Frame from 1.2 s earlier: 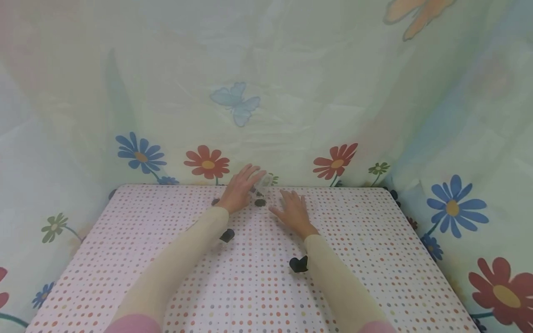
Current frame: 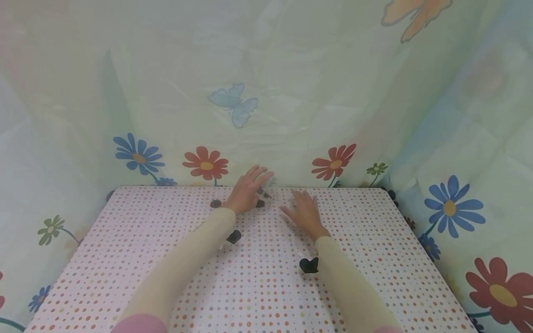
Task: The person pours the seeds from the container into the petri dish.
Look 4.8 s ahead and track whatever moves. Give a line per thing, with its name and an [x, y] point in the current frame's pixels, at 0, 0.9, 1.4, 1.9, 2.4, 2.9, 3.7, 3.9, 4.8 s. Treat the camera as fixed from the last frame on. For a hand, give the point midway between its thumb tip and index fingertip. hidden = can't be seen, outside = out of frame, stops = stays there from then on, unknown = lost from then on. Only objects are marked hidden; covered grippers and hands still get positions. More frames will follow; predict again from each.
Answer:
clear plastic seed container: [264, 185] [269, 186] [271, 186] [274, 186] [274, 186] [275, 187] [277, 187] stops
left hand: [276, 184] [283, 184] [285, 185] [286, 185] [286, 185] [288, 185] [290, 183] [290, 183] [295, 184]

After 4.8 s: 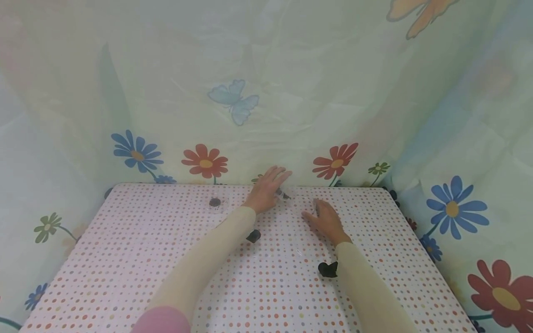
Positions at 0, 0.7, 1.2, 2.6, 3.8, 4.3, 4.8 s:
clear plastic seed container: [281, 186] [285, 187] [287, 188] [291, 189] [297, 191] stops
left hand: [295, 184] [299, 184] [300, 185] [307, 187] [316, 192] stops

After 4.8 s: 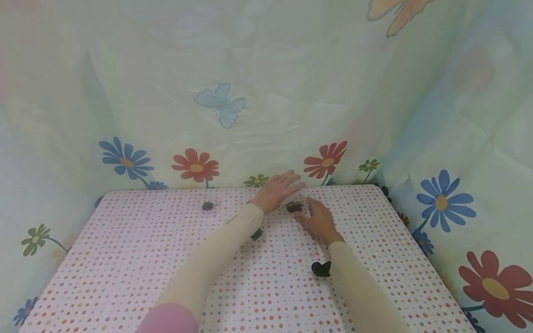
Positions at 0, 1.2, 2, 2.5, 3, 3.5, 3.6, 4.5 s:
clear plastic seed container: [288, 191] [285, 187] [280, 187] [269, 185] [258, 184] [251, 184] [250, 185] [239, 184]
left hand: [307, 189] [296, 185] [291, 185] [281, 182] [270, 182] [262, 182] [261, 182] [251, 181]

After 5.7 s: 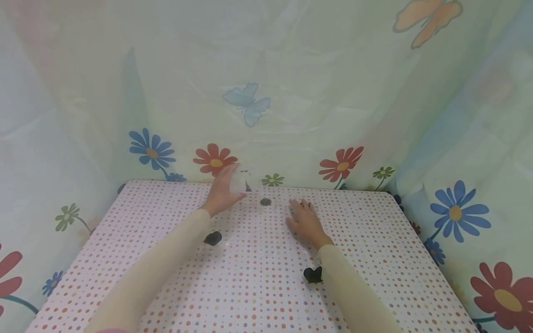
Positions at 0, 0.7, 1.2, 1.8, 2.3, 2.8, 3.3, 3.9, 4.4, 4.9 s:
clear plastic seed container: [242, 180] [226, 181] [215, 184] [207, 188] [197, 193] [189, 196] [185, 199] [180, 202] stops
left hand: [254, 179] [242, 181] [230, 183] [217, 187] [208, 190] [199, 194] [193, 197] [186, 202] [182, 203] [180, 200]
right hand: [300, 209] [296, 209] [296, 209] [298, 208] [296, 208] [295, 208] [294, 208] [289, 206] [285, 205] [282, 205]

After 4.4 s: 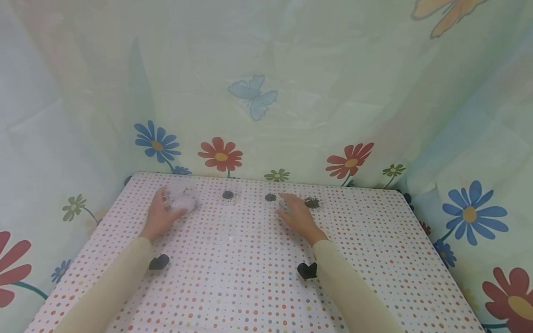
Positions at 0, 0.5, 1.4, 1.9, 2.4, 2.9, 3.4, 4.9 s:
right hand: [290, 202] [286, 201] [280, 201] [278, 201] [276, 200] [272, 200] [267, 199] [259, 198]

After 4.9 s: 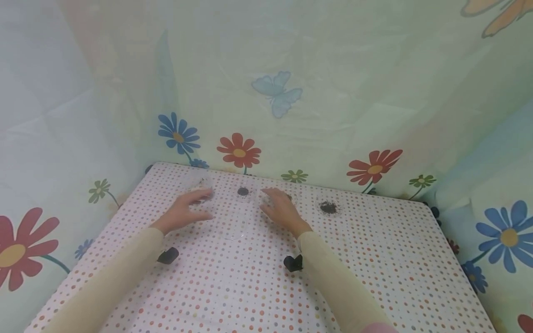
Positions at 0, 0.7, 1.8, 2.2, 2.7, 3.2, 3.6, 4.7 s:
clear petri dish lid: [237, 224] [237, 224] [237, 224] [237, 224] [237, 224] [236, 218] [236, 214] [239, 194]
left hand: [225, 204] [231, 213] [241, 220] [244, 222] [247, 223] unknown

